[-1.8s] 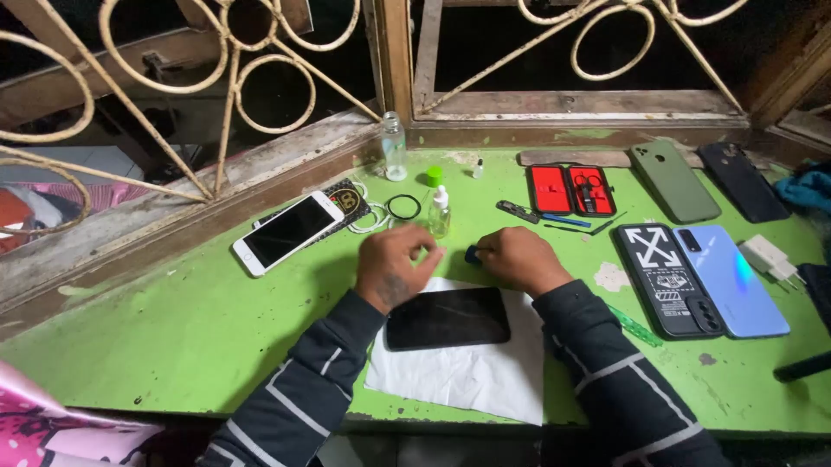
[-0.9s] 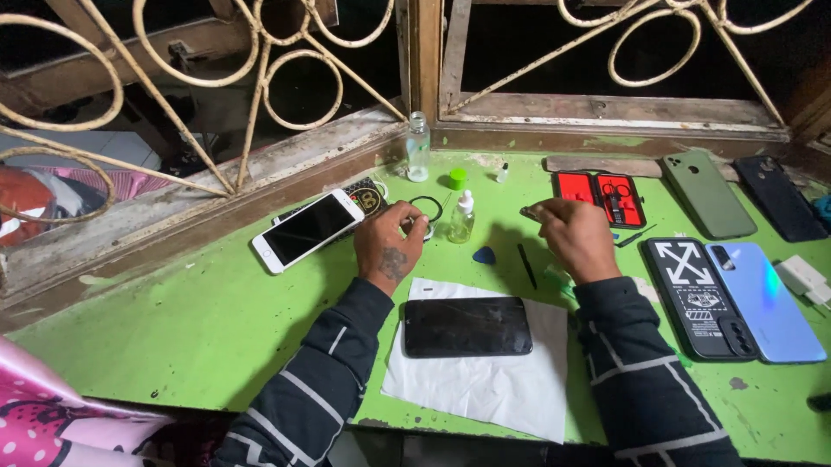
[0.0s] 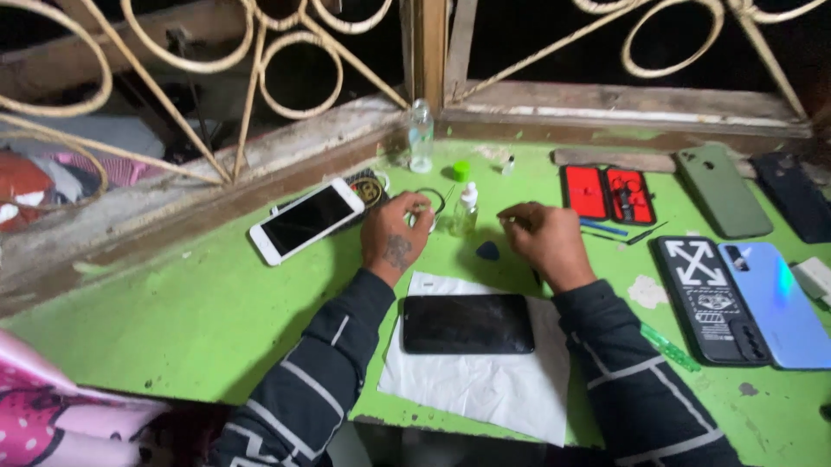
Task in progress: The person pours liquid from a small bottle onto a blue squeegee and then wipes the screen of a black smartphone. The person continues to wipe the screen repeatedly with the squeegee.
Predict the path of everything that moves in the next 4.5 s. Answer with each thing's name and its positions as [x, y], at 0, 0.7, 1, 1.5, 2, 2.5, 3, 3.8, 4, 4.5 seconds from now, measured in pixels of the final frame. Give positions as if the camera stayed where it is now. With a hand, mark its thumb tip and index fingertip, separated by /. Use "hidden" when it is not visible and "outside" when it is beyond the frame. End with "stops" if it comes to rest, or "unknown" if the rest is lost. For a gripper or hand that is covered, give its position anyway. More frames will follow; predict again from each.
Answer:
clear open bottle: [421, 136] [421, 136] [408, 129] [409, 142] [494, 225] [480, 236] [469, 238] [471, 237] [467, 233] [477, 241]
green toothbrush: [660, 341] [660, 341] [660, 341] [660, 341] [660, 341] [611, 306] [569, 276] [586, 256] [546, 272] [543, 278]
left hand: [429, 214]/[427, 208] [437, 136]/[403, 107] [395, 139]/[397, 120] [444, 147]/[412, 124] [499, 248]/[484, 211] [476, 258]/[472, 226] [462, 259]/[467, 229] [474, 256]/[472, 224] [476, 250]/[473, 222] [480, 258]/[478, 227]
right hand: [509, 226]/[502, 215] [440, 117]/[437, 92] [437, 129]/[408, 101] [447, 120]/[435, 107] [538, 238]/[531, 233] [554, 243]/[549, 235] [579, 277]/[573, 266] [564, 239]/[559, 237] [534, 246]/[524, 244] [531, 260]/[519, 241]

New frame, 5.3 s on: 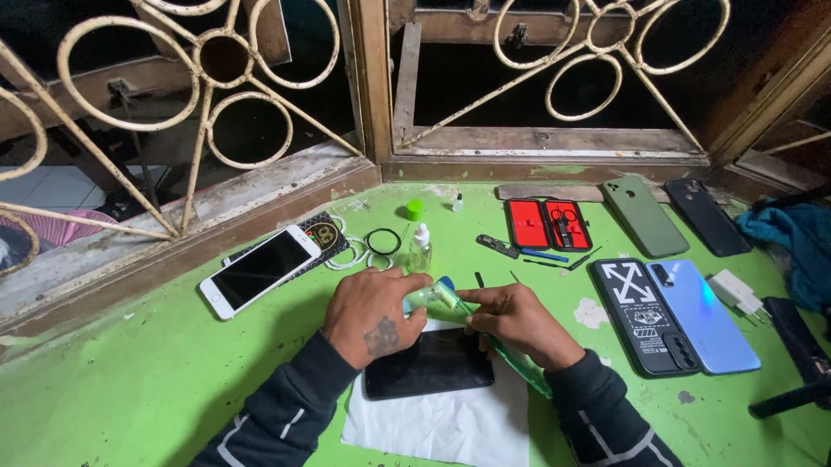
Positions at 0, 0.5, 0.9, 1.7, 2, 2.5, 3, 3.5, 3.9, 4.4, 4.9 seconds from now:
clear open bottle: [421, 300] [421, 298] [421, 297] [408, 276] [367, 220] [384, 179] [380, 186] stops
green toothbrush: [495, 340] [497, 340] [497, 340] [508, 325] [519, 305] [526, 306] [521, 306] [522, 307] [517, 318] [508, 321] [501, 322]
left hand: [420, 308]/[428, 283] [421, 308]/[427, 284] [420, 308]/[423, 278] [417, 295]/[412, 264] [380, 221]/[363, 196] [397, 184]/[377, 157] [393, 188]/[371, 162] [383, 200]/[359, 172] [452, 299]/[456, 286] [446, 297]/[445, 277] [443, 296]/[446, 281]
right hand: [472, 322]/[456, 296] [470, 323]/[454, 295] [472, 323]/[456, 295] [482, 305]/[467, 277] [499, 283]/[492, 257] [492, 285]/[482, 258] [490, 289]/[479, 263] [489, 291]/[478, 266] [493, 306]/[474, 283] [492, 309]/[474, 285] [489, 311]/[476, 289]

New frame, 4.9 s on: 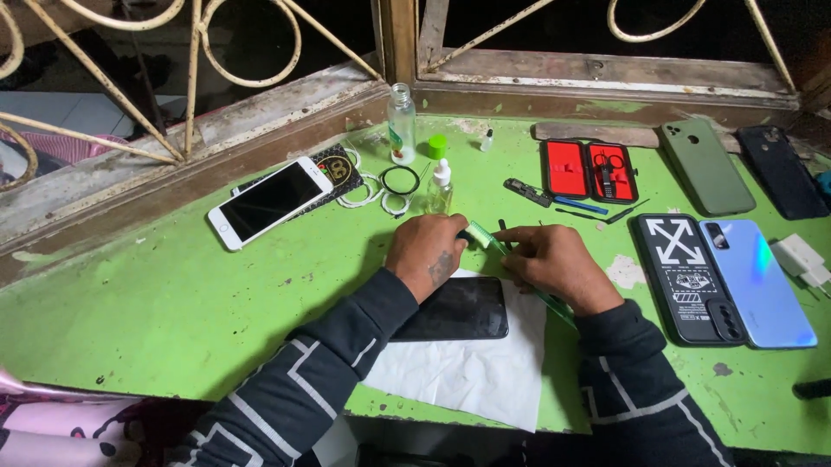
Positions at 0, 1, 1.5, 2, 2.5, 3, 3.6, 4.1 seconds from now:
green toothbrush: [521, 274] [525, 268] [525, 238] [513, 242] [506, 247] [513, 240] [519, 234] [514, 243]
left hand: [460, 243]/[465, 227] [465, 252]/[456, 239] [461, 230]/[467, 238] [460, 232]/[467, 237] [456, 238]/[470, 234] [458, 234]/[469, 236] [459, 235]/[466, 239] [461, 239]/[460, 247]
right hand: [509, 262]/[497, 238] [510, 258]/[497, 230] [515, 239]/[510, 215] [506, 246]/[495, 220] [501, 256]/[489, 232] [506, 251]/[494, 229] [510, 248]/[502, 223] [506, 256]/[494, 236]

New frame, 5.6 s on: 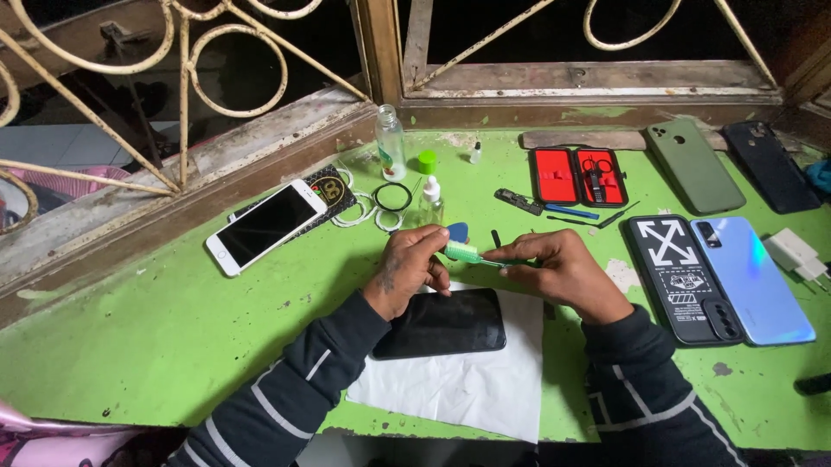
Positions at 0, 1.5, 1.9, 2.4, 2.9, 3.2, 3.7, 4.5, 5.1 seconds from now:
green toothbrush: [506, 263] [505, 255] [514, 246] [505, 253] [501, 256] [500, 257] [499, 260] [508, 244] [513, 243]
left hand: [448, 231]/[458, 243] [442, 247]/[449, 235] [447, 233]/[451, 233] [451, 249]/[449, 241] [453, 242]/[453, 237] [451, 250]/[456, 248] [451, 255]/[457, 243] [442, 227]/[450, 230] [442, 229]/[450, 230]
right hand: [504, 274]/[486, 257] [502, 257]/[487, 235] [507, 253]/[496, 226] [499, 261]/[487, 240] [498, 266]/[483, 245] [498, 264]/[483, 245] [499, 269]/[484, 251] [505, 255]/[493, 233] [509, 256]/[496, 235]

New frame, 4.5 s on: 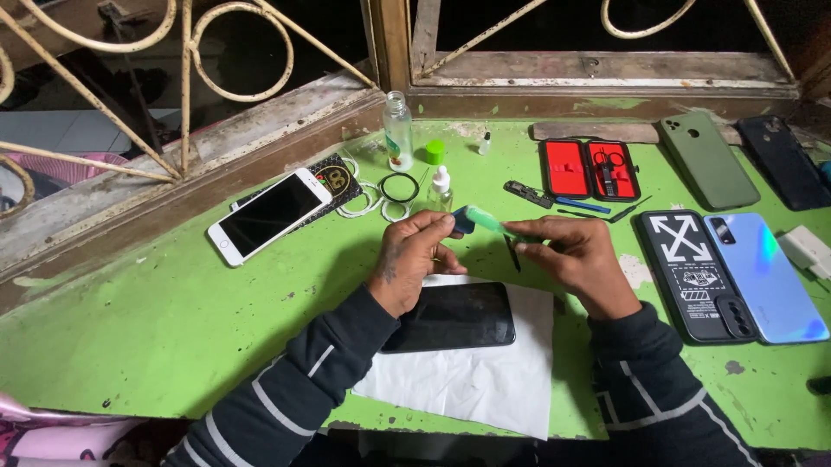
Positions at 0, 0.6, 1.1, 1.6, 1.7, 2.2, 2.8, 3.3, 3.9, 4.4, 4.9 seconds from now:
green toothbrush: [521, 237] [525, 237] [526, 235] [542, 223] [538, 228] [530, 232] [543, 238] stops
blue pick-shaped squeegee: [462, 221] [464, 221] [467, 229] [468, 237] [469, 235] [477, 242] [486, 239] [499, 233] [489, 264] [485, 281] [489, 292]
left hand: [451, 220]/[459, 223] [451, 221]/[459, 223] [457, 227]/[463, 235] [457, 231]/[461, 233] [457, 230]/[459, 233] [463, 232]/[466, 236] [471, 237]/[474, 239] [481, 314]/[479, 292] [461, 346]/[457, 307] [459, 348]/[462, 282] [460, 350]/[476, 275]
right hand: [517, 249]/[505, 227] [520, 250]/[509, 229] [518, 244]/[509, 223] [536, 229]/[528, 203] [534, 232]/[530, 213] [525, 224]/[523, 213] [489, 244]/[488, 245] [504, 237]/[507, 234] [493, 266]/[512, 280] [485, 282]/[514, 295] [487, 296]/[494, 303]

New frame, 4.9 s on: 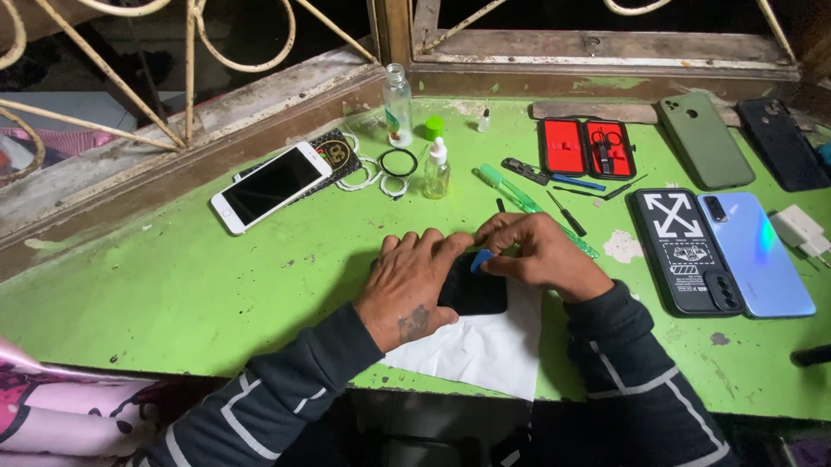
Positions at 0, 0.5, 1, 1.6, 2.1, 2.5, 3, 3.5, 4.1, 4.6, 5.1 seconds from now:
blue pick-shaped squeegee: [480, 261] [477, 265] [477, 264] [479, 273] [484, 255] [498, 266] [494, 239] [456, 200] stops
black smartphone: [443, 285] [443, 285] [440, 283] [442, 279] [435, 267] [449, 252] [454, 258] [445, 268] stops
left hand: [452, 316]/[469, 244] [453, 318]/[459, 235] [437, 295]/[431, 257] [434, 288]/[433, 259] [402, 229]/[421, 223] [405, 229]/[412, 213] [425, 253]/[425, 242] [442, 246]/[442, 221] [448, 245]/[452, 221] stops
right hand: [479, 264]/[485, 271] [482, 268]/[489, 277] [478, 266]/[486, 272] [481, 275]/[487, 284] [489, 261]/[493, 270] [498, 273]/[508, 294] [485, 242]/[488, 261] [457, 201]/[459, 216] [456, 196]/[461, 212] [462, 199]/[465, 219] [462, 198]/[462, 213]

